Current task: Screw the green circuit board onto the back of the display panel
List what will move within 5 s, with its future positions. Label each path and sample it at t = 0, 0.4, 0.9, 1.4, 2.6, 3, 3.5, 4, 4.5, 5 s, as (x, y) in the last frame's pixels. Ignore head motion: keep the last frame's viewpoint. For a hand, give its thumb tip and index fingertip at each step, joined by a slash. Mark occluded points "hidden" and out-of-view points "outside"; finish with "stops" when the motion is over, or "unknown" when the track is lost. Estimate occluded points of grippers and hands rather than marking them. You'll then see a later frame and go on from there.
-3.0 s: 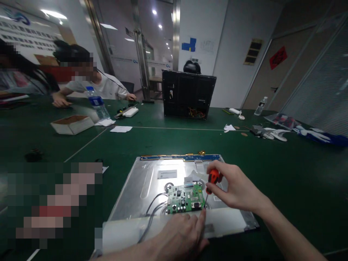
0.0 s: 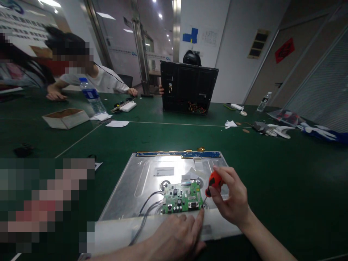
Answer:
right hand: (175, 187)/(174, 169) (171, 187)/(176, 170) (173, 188)/(179, 170) (174, 185)/(179, 167) (175, 186)/(181, 172) (172, 189)/(183, 175) (177, 187)/(178, 171) (172, 185)/(175, 169) (173, 186)/(180, 173) (173, 188)/(182, 173)

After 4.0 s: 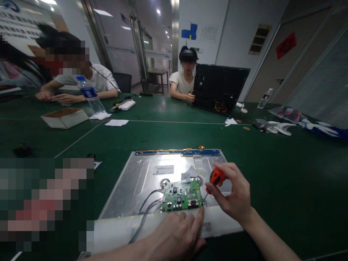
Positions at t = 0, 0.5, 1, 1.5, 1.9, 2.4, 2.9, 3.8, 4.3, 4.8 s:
right hand: (171, 183)/(174, 167) (173, 185)/(179, 171) (172, 187)/(181, 172) (177, 187)/(175, 170) (172, 186)/(179, 172) (175, 189)/(179, 172) (177, 185)/(176, 170) (175, 189)/(178, 171) (178, 187)/(180, 174) (172, 187)/(178, 171)

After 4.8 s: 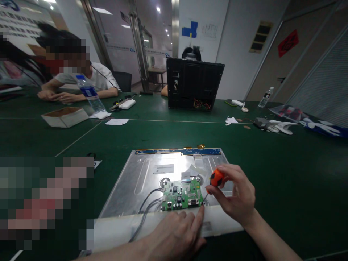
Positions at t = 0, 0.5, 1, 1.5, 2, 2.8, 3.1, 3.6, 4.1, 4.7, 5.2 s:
orange and black screwdriver: (214, 182) (212, 181) (214, 182) (219, 185) (216, 183) (217, 182) (218, 186) (214, 181) (216, 183) (218, 181) (221, 186)
left hand: (162, 241)/(165, 211) (163, 241)/(165, 212) (162, 241)/(166, 212) (163, 240)/(165, 212) (163, 240)/(165, 212) (162, 241)/(164, 213) (163, 241)/(166, 212) (163, 241)/(166, 212) (163, 241)/(165, 212) (165, 245)/(166, 216) (159, 204)/(162, 201)
right hand: (172, 186)/(178, 170) (178, 186)/(177, 169) (173, 185)/(179, 174) (173, 189)/(184, 174) (178, 186)/(180, 172) (180, 186)/(182, 171) (175, 190)/(183, 176) (180, 187)/(180, 170) (176, 187)/(181, 173) (175, 184)/(180, 170) (175, 186)/(180, 173)

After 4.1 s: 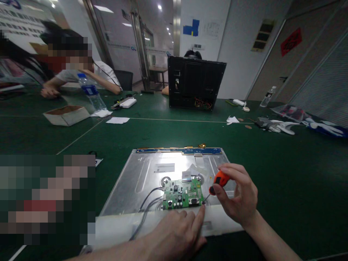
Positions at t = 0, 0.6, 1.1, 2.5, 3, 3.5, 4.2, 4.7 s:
orange and black screwdriver: (217, 183) (220, 181) (223, 186) (228, 186) (240, 174) (240, 193) (245, 201) (252, 182)
silver display panel with green circuit board: (175, 186) (175, 186) (175, 186) (175, 186) (175, 186) (178, 190) (183, 189) (218, 186)
left hand: (163, 240)/(166, 211) (165, 244)/(167, 215) (159, 203)/(163, 200) (160, 203)/(163, 201) (146, 179)/(145, 172) (88, 195)/(89, 182) (87, 204)/(91, 185) (133, 212)/(132, 185)
right hand: (177, 186)/(182, 173) (176, 184)/(181, 169) (176, 186)/(182, 173) (182, 186)/(188, 172) (191, 173)/(194, 159) (190, 188)/(185, 185) (193, 194)/(188, 187) (199, 174)/(198, 173)

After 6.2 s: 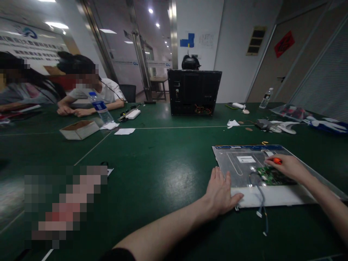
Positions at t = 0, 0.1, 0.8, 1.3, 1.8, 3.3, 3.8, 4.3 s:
orange and black screwdriver: (276, 160) (271, 164) (269, 164) (294, 174) (291, 170) (288, 161) hidden hidden
silver display panel with green circuit board: (265, 171) (268, 171) (277, 168) (281, 167) (281, 166) (309, 156) hidden hidden
left hand: (205, 196)/(189, 173) (208, 195)/(191, 173) (218, 191)/(200, 170) (220, 187)/(203, 168) (223, 189)/(204, 171) (210, 209)/(203, 198) (187, 215)/(184, 203) (189, 217)/(186, 202)
right hand: (222, 161)/(227, 167) (219, 164)/(224, 169) (223, 166)/(221, 167) (241, 177)/(241, 178) (240, 171)/(238, 174) (248, 162)/(252, 172) unknown

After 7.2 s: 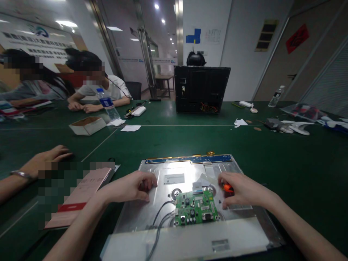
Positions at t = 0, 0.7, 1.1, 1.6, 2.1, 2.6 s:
orange and black screwdriver: (227, 188) (227, 185) (226, 181) (224, 180) stops
left hand: (112, 200)/(116, 191) (129, 198)/(135, 197) (132, 197)/(133, 200) (130, 181)/(132, 186) (129, 179)/(132, 182) (125, 178)/(127, 180)
right hand: (184, 210)/(181, 189) (184, 194)/(179, 182) (183, 186)/(181, 184) (186, 185)/(181, 185) (186, 183)/(182, 184) (181, 182)/(180, 184)

